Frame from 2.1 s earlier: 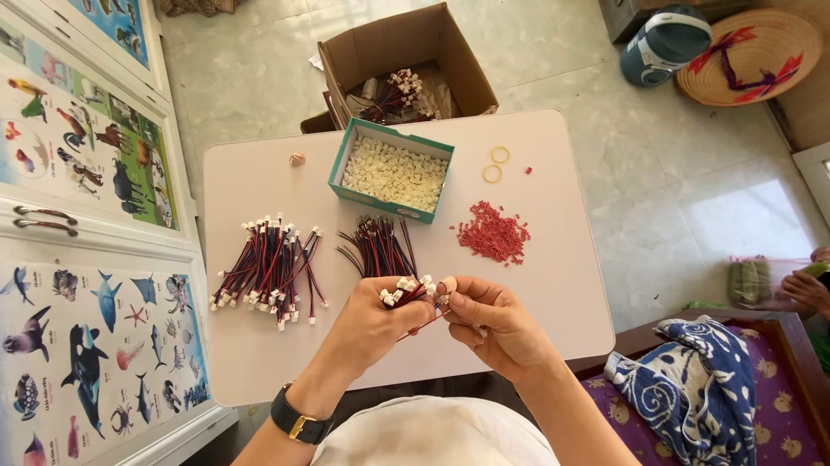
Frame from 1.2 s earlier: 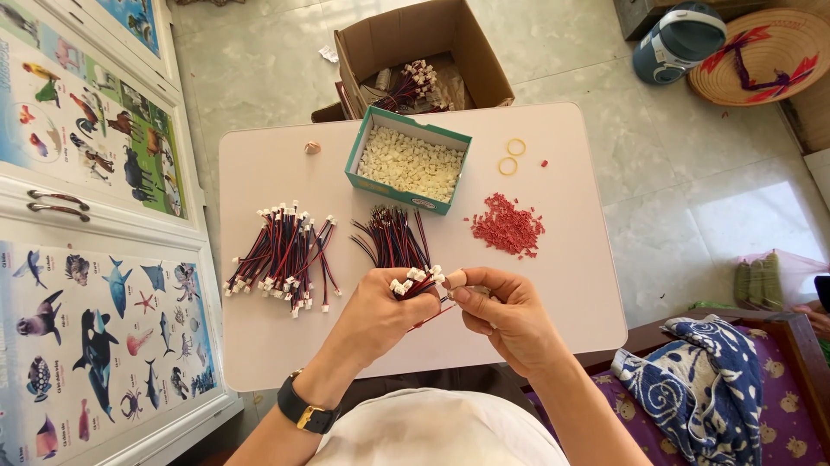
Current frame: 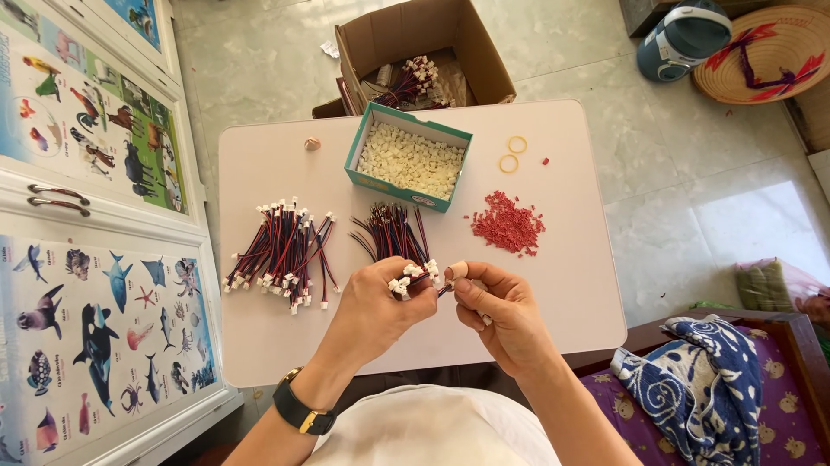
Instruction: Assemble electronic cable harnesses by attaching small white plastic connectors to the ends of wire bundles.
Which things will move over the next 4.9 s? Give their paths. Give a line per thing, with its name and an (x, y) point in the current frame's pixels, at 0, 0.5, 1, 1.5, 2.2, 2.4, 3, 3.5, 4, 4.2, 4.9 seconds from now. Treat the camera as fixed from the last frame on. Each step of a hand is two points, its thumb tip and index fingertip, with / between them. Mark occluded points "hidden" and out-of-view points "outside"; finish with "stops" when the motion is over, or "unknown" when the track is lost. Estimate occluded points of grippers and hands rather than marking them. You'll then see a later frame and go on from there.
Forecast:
bundle of red-black wires with white connectors: (411, 278) (408, 277) (398, 270) (376, 260) (393, 266) (389, 263) (389, 278) (393, 275) (397, 276) (401, 277) (408, 280)
red-black wire pair: (440, 293) (438, 291) (426, 282) hidden hidden hidden hidden hidden hidden hidden hidden
red-black wire pair: hidden hidden (419, 235) (417, 246) (420, 247) (411, 247) (411, 321) (406, 322) (428, 287) (432, 288) (439, 300)
handful of white plastic connectors: (485, 318) hidden hidden hidden (464, 315) hidden hidden hidden (479, 312) (483, 312) hidden
left hand: (436, 295)/(424, 303) (436, 294)/(422, 304) (429, 281)/(413, 296) (397, 254)/(401, 273) (430, 274)/(423, 277) (425, 274)/(417, 272) (434, 281)/(431, 302) (427, 281)/(423, 308) (433, 292)/(426, 311) (429, 299)/(424, 313) (445, 304)/(427, 318)
right hand: (460, 280)/(452, 273) (455, 281)/(446, 273) (444, 274)/(434, 274) (428, 271)/(433, 277) (438, 289)/(425, 292) (428, 293)/(416, 298) (444, 263)/(435, 265) (450, 265)/(435, 264) (452, 272)/(434, 263) (457, 280)/(433, 259) (454, 282)/(441, 275)

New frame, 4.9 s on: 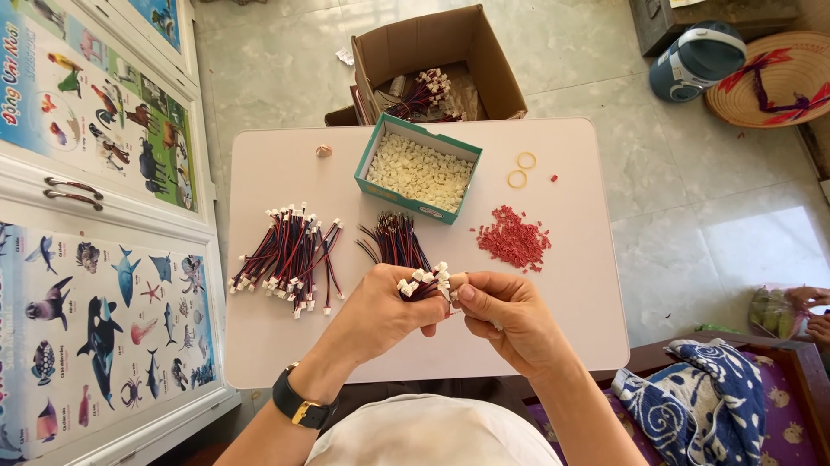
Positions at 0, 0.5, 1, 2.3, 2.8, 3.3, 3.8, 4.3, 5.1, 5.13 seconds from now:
bundle of red-black wires with white connectors: (421, 285) (419, 285) (421, 297) (384, 292) (408, 283) (353, 255) (393, 283) (396, 274) (406, 273) (406, 273)
red-black wire pair: hidden hidden hidden (432, 270) (433, 258) (402, 288) (440, 278) (422, 307) (419, 322) (420, 322)
handful of white plastic connectors: hidden hidden (491, 329) hidden hidden hidden (487, 312) (494, 313) stops
left hand: (456, 310)/(438, 323) (452, 315)/(438, 329) (444, 306)/(442, 300) (413, 291)/(417, 309) (437, 296)/(439, 296) (386, 246)/(390, 244) (432, 289)/(435, 293) (437, 285)/(439, 294) (448, 298)/(446, 312) (448, 299)/(446, 313)
right hand: (464, 289)/(452, 282) (459, 302)/(450, 289) (468, 295)/(459, 285) (443, 301)/(447, 297) (445, 304)/(443, 312) (416, 333)/(415, 338) (463, 265)/(447, 265) (464, 267)/(448, 267) stops

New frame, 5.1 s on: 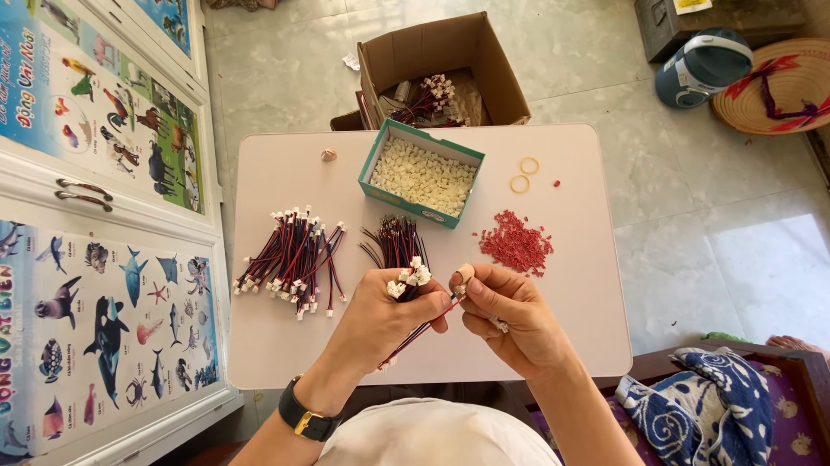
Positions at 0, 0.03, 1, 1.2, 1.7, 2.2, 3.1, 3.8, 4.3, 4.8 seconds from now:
bundle of red-black wires with white connectors: (407, 281) (408, 281) (413, 272) (413, 273) (416, 287) (414, 281) (401, 279) (417, 292) (415, 287) (395, 268)
red-black wire pair: (420, 330) (421, 330) (448, 291) (448, 293) (453, 286) (432, 321) (406, 321) hidden hidden hidden
red-black wire pair: hidden hidden hidden hidden hidden hidden hidden (443, 266) (439, 260) (422, 307)
handful of white plastic connectors: (501, 325) (501, 325) (488, 329) (483, 330) (491, 326) (496, 330) hidden hidden hidden (491, 335)
left hand: (449, 307)/(446, 322) (449, 308)/(447, 322) (452, 299)/(444, 310) (455, 297)/(443, 311) (445, 293)/(441, 299) (446, 307)/(437, 308) (428, 285)/(429, 294) (448, 308)/(445, 312) (454, 305)/(453, 308) (439, 286)/(443, 283)
right hand: (471, 279)/(454, 274) (471, 278)/(454, 273) (465, 285)/(451, 276) (465, 284)/(450, 275) (474, 278)/(464, 272) (474, 282)/(460, 275) (469, 276)/(451, 279) (446, 323)/(449, 318) (441, 316)/(440, 306) (472, 303)/(462, 289)

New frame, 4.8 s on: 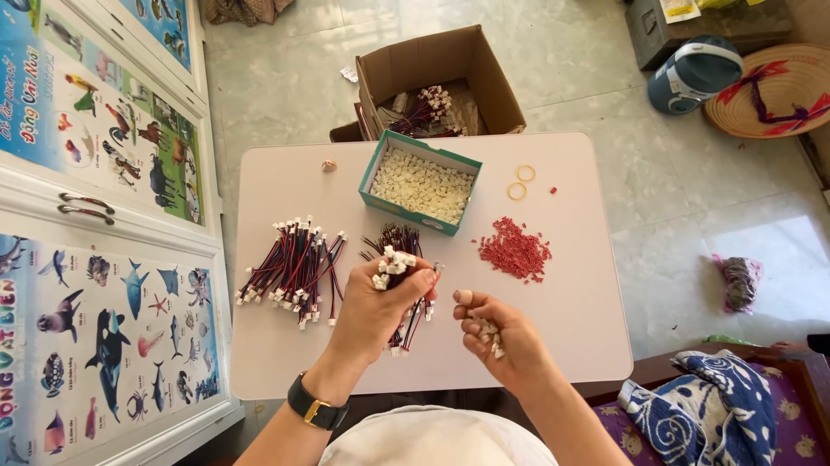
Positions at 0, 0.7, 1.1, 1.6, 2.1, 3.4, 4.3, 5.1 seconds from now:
bundle of red-black wires with white connectors: (393, 271) (409, 286) (409, 286) (418, 290) (420, 290) (415, 290) (382, 272) (407, 287)
red-black wire pair: (420, 308) (429, 324) (427, 326) (455, 303) (452, 301) (435, 330) (394, 310) hidden
left hand: (436, 287)/(439, 285) (445, 300)/(446, 298) (444, 300)/(446, 298) (449, 312)/(446, 316) (446, 306)/(434, 320) (450, 322)/(437, 321) (411, 271)/(416, 280) (437, 305)/(437, 299)
right hand: (469, 305)/(460, 291) (471, 285)/(459, 285) (468, 287)/(453, 281) (474, 284)/(461, 286) (471, 289)/(458, 285) (478, 288)/(464, 287) (438, 298)/(440, 302) (457, 313)/(440, 318)

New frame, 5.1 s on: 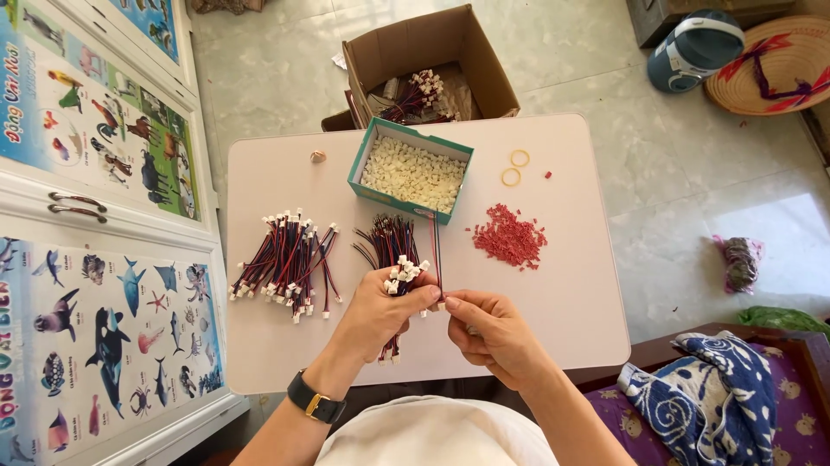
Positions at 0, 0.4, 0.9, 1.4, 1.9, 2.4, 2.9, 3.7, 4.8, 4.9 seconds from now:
bundle of red-black wires with white connectors: (403, 277) (399, 274) (396, 269) (411, 277) (417, 279) (422, 276) (421, 276) (413, 277) (389, 265) (369, 259)
red-black wire pair: (437, 259) (430, 261) (422, 296) (424, 318) (428, 321) (427, 323) (453, 285) (425, 327) (393, 306) hidden
left hand: (434, 294)/(434, 288) (426, 289)/(428, 290) (434, 277)/(434, 274) (444, 294)/(441, 295) (453, 301)/(447, 300) (452, 302)/(440, 303) (450, 285)/(445, 300) (447, 302)/(438, 303) (418, 266)/(418, 273) (399, 254)/(400, 262)
right hand: (454, 301)/(438, 307) (439, 308)/(432, 316) (480, 310)/(460, 289) (472, 280)/(452, 249) (472, 279)/(458, 271) (467, 287)/(459, 276) (471, 280)/(461, 271) (468, 290)/(459, 277) (449, 286)/(443, 291) (430, 310)/(435, 315)

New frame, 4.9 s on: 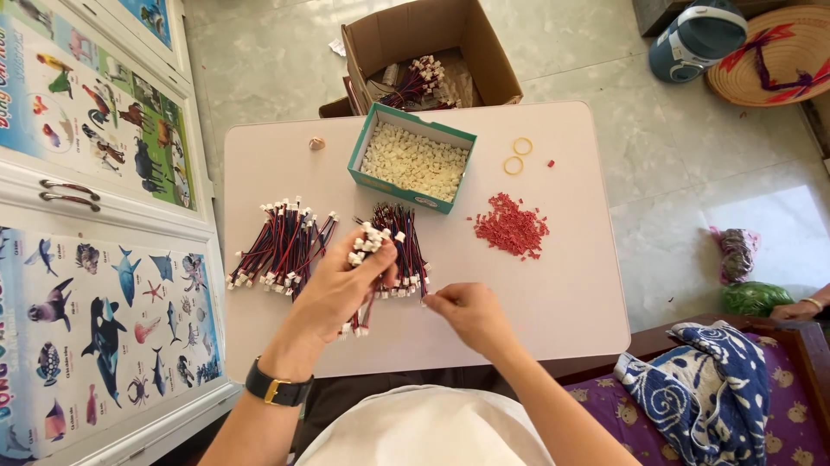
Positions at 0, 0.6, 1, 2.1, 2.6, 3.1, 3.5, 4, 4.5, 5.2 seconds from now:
bundle of red-black wires with white connectors: (367, 252) (415, 276) (399, 270) (379, 248) (407, 269) (418, 273) (420, 272) (415, 271) (410, 268) (422, 273)
red-black wire pair: hidden (431, 261) (428, 265) (417, 279) (423, 314) (435, 306) (452, 288) (434, 304) (422, 318) (420, 330)
handful of white plastic connectors: hidden hidden hidden hidden (504, 315) (504, 315) (496, 277) stops
left hand: (398, 248)/(399, 255) (441, 287)/(426, 297) (431, 282)/(423, 279) (406, 251)/(400, 257) (450, 280)/(435, 290) (452, 294)/(430, 311) (450, 291)/(421, 310) (446, 287)/(421, 305) (444, 280)/(427, 302) (449, 298)/(429, 313)
right hand: (429, 303)/(434, 308) (430, 301)/(440, 311) (459, 355)/(461, 343) (424, 317)/(423, 317) (472, 267)/(462, 258) (470, 274)/(468, 259) (467, 278)/(466, 263) (460, 277)/(460, 268) (460, 277)/(459, 266) (463, 284)/(464, 274)

